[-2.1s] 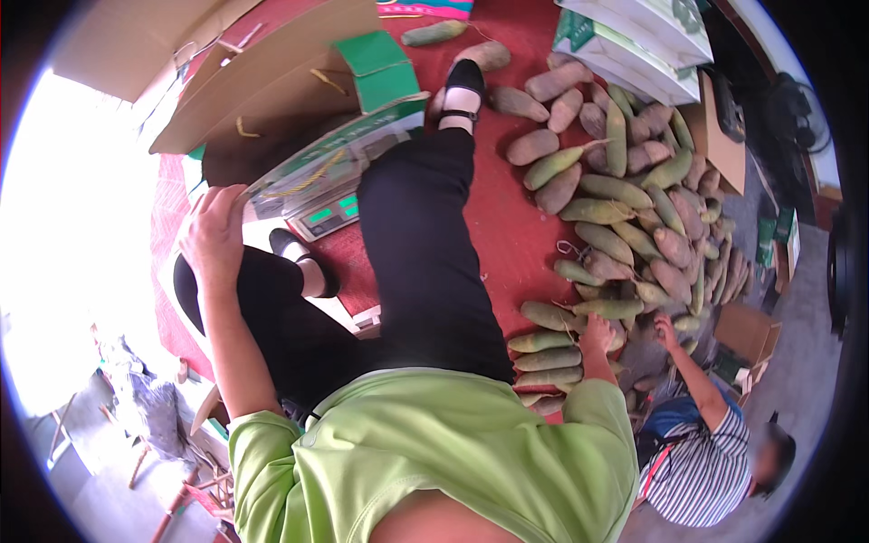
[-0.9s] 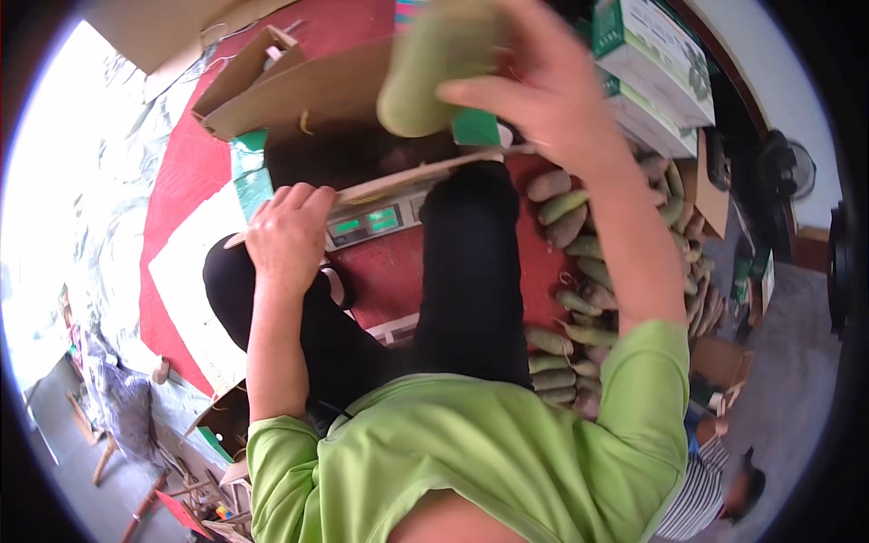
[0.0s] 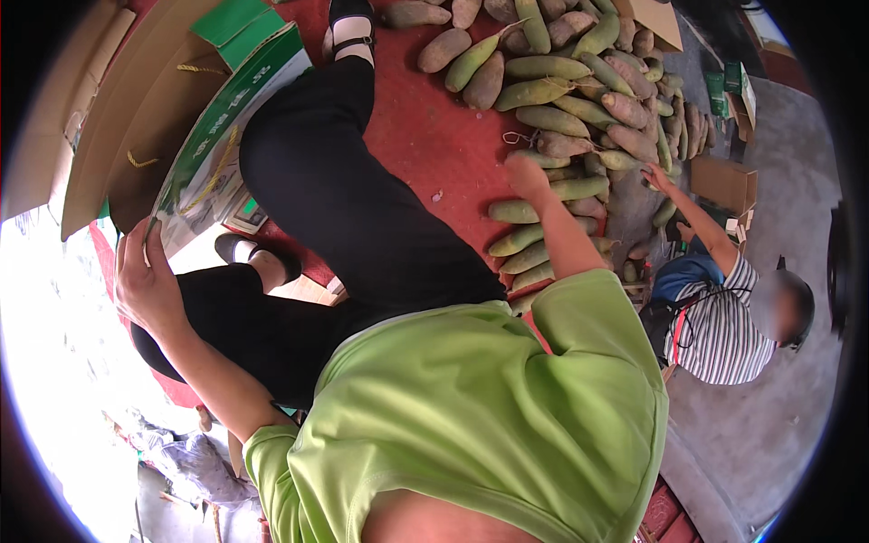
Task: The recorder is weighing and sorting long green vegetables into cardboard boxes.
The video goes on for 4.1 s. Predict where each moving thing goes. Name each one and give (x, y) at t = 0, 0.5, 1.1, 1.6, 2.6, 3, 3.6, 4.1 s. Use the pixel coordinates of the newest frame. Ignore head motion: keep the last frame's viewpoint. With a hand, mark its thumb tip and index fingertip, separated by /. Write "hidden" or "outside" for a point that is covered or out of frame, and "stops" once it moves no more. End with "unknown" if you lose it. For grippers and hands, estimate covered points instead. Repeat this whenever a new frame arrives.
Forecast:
green and white cardboard gift box: (183, 122) (181, 122) (164, 134) (159, 141) (171, 142) stops
long green radish: (513, 212) (523, 212) (524, 173) outside hidden hidden hidden (211, 109)
left hand: (151, 227)/(149, 219) (145, 242)/(140, 236) (149, 238)/(148, 229) (161, 234)/(159, 227) (153, 213)/(139, 208) (146, 221)/(123, 214) (131, 237)/(119, 225) (149, 226)/(125, 222)
right hand: (503, 175)/(508, 171) (491, 210)/(492, 207) (512, 183)/(523, 164) outside (503, 109)/(504, 103) (490, 145)/(490, 140) (472, 125)/(475, 123) (448, 85)/(439, 78)

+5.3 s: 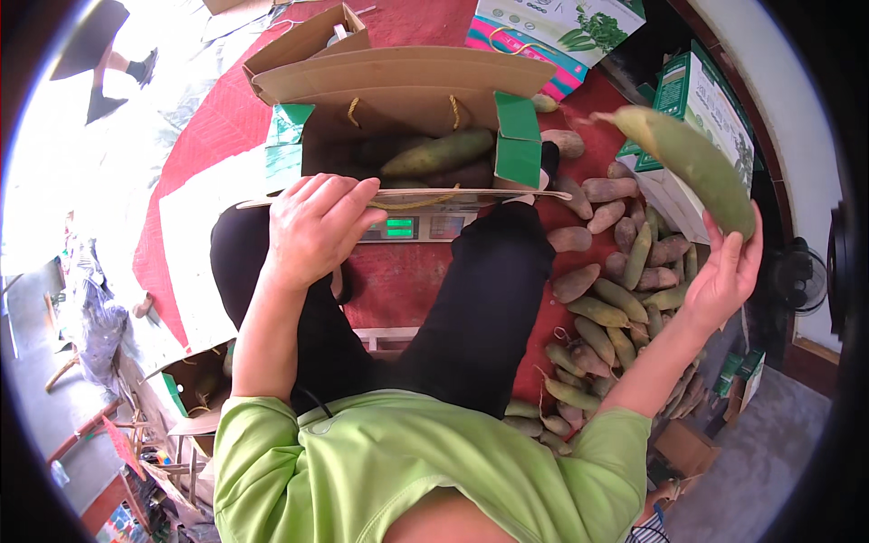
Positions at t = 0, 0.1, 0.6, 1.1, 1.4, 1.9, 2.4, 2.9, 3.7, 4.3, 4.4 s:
long green radish with thin root: (693, 163) (663, 126) (377, 142) stops
stubby reddish-brown radish: (568, 239) (568, 239) (568, 239) (568, 239) (568, 239) (567, 234) (566, 245) (633, 172) hidden hidden hidden
left hand: (379, 211)/(373, 182) (378, 214)/(373, 183) (364, 202)/(362, 172) (336, 178)/(336, 156) (321, 173)/(321, 153) (365, 192)/(338, 176) (362, 193)/(337, 180) (345, 176)/(330, 170) (341, 175)/(326, 163) stops
right hand: (740, 231)/(747, 201) (733, 201)/(742, 163) (591, 137)/(598, 116) (552, 291)/(553, 289) (551, 259)/(558, 262) (555, 228)/(575, 252) (573, 246)/(568, 252) (657, 192)/(646, 165) (520, 87)/(520, 61) (517, 318)/(518, 312) (517, 321)/(517, 314)

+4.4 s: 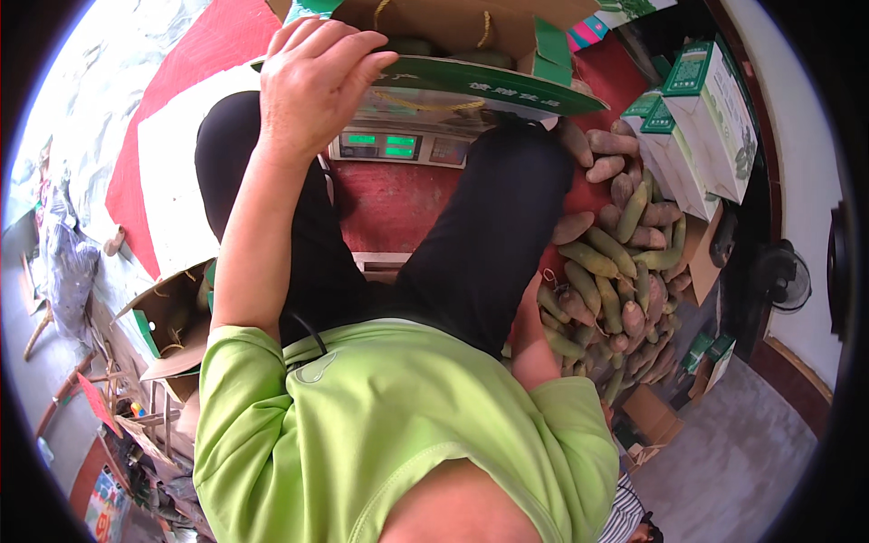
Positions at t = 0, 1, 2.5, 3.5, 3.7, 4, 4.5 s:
green and white cardboard gift box: (441, 57) (465, 70) (435, 51) (460, 59) stops
long yellowish-green radish: (588, 259) (588, 260) (454, 34) (441, 48) stops
short green radish: (553, 304) (553, 304) (553, 304) (553, 304) (553, 304) (553, 304) (571, 250)
left hand: (384, 53)/(378, 36) (347, 52)/(361, 43) (398, 56)/(392, 46) (375, 42)/(375, 32) (333, 41)/(337, 32) (329, 35)/(335, 31) (323, 33)/(330, 29)
right hand: (511, 259)/(511, 252) (606, 270)/(626, 270) (570, 37)/(579, 14) (547, 248)/(547, 248) (524, 248)/(524, 248) (521, 265)/(523, 264) (537, 254)/(543, 250)

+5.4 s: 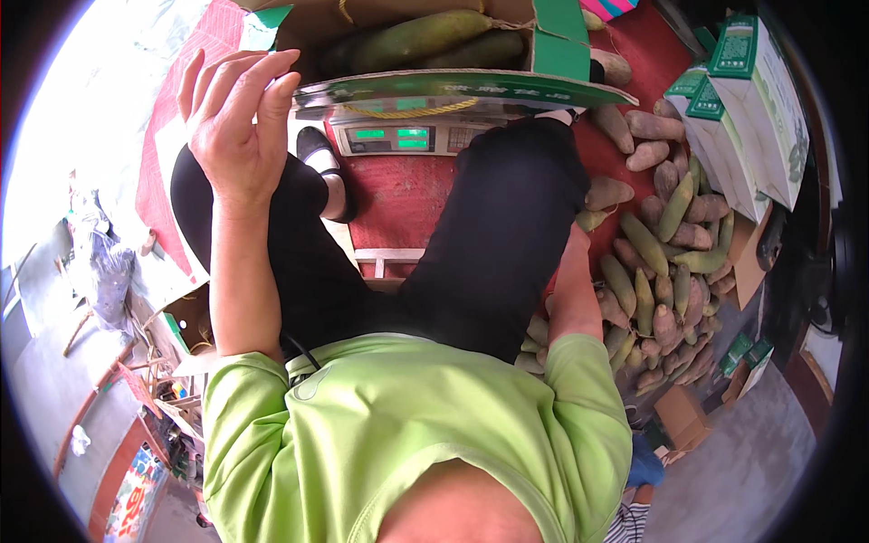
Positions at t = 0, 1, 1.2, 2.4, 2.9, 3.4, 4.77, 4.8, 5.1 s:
green and white cardboard gift box: (421, 54) (386, 37) (375, 27) (134, 155) (181, 270) (186, 263) (155, 274) stops
long yellowish-green radish: (414, 39) (414, 39) (414, 39) (188, 111) (211, 239) hidden hidden hidden hidden
left hand: (299, 69)/(293, 54) (330, 99)/(316, 74) (322, 96)/(319, 89) (116, 230)/(119, 234) (169, 325)/(168, 328) (162, 280)/(157, 275) outside outside outside
right hand: (568, 215)/(573, 226) (648, 96)/(660, 86) outside (155, 41)/(162, 27) (182, 218)/(187, 210) (199, 62)/(214, 49) (548, 86)/(553, 83) (539, 89)/(545, 82) (471, 121)/(478, 89)

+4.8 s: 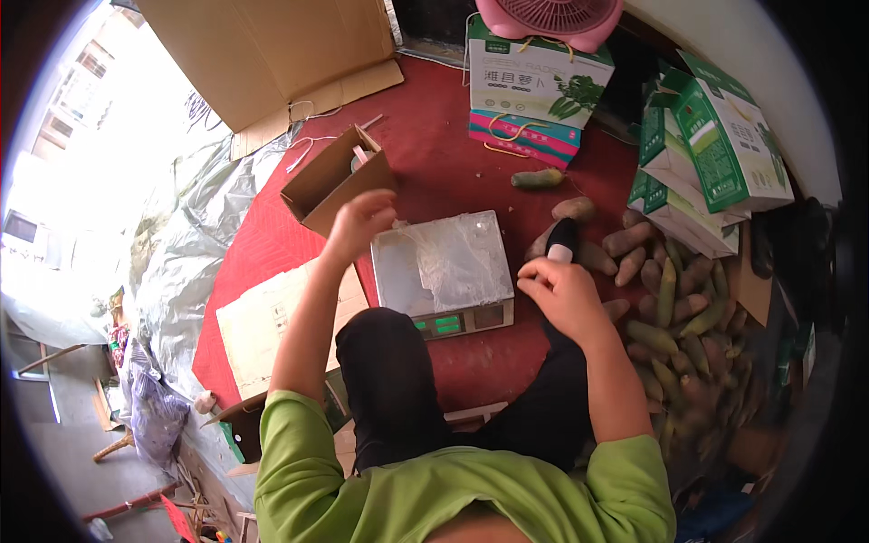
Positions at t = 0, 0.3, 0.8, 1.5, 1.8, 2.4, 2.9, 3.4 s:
drinking bottle with teal lid and pink handle: (361, 160) (361, 160) (363, 169) (357, 209) (436, 360) (459, 496) outside outside
left hand: (391, 213)/(392, 196) (348, 158)/(334, 153) (370, 152)/(372, 150) (323, 199)/(325, 169) (386, 427)/(393, 356) outside outside outside
right hand: (524, 284)/(527, 276) (490, 319)/(490, 297) (476, 333)/(475, 305) (431, 313)/(445, 230) (439, 399)/(450, 297) (446, 493)/(440, 431) (450, 522)/(449, 479) outside/(453, 516)

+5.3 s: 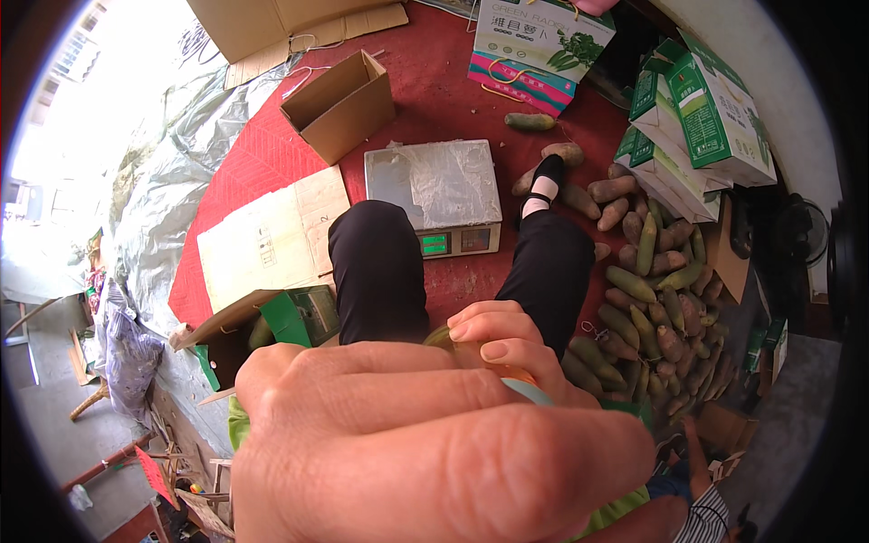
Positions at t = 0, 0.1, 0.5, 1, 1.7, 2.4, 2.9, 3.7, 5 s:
drinking bottle with teal lid and pink handle: (496, 377) (496, 376) (497, 372) (498, 366) (500, 355) (488, 343) (482, 338) (425, 148) hidden
left hand: (517, 355)/(555, 298) (518, 352)/(556, 295) (523, 343)/(559, 280) (522, 338)/(556, 266) (520, 326)/(551, 246) (528, 334)/(554, 251) (504, 352)/(530, 269) (384, 143)/(401, 103) (363, 89)/(364, 89)

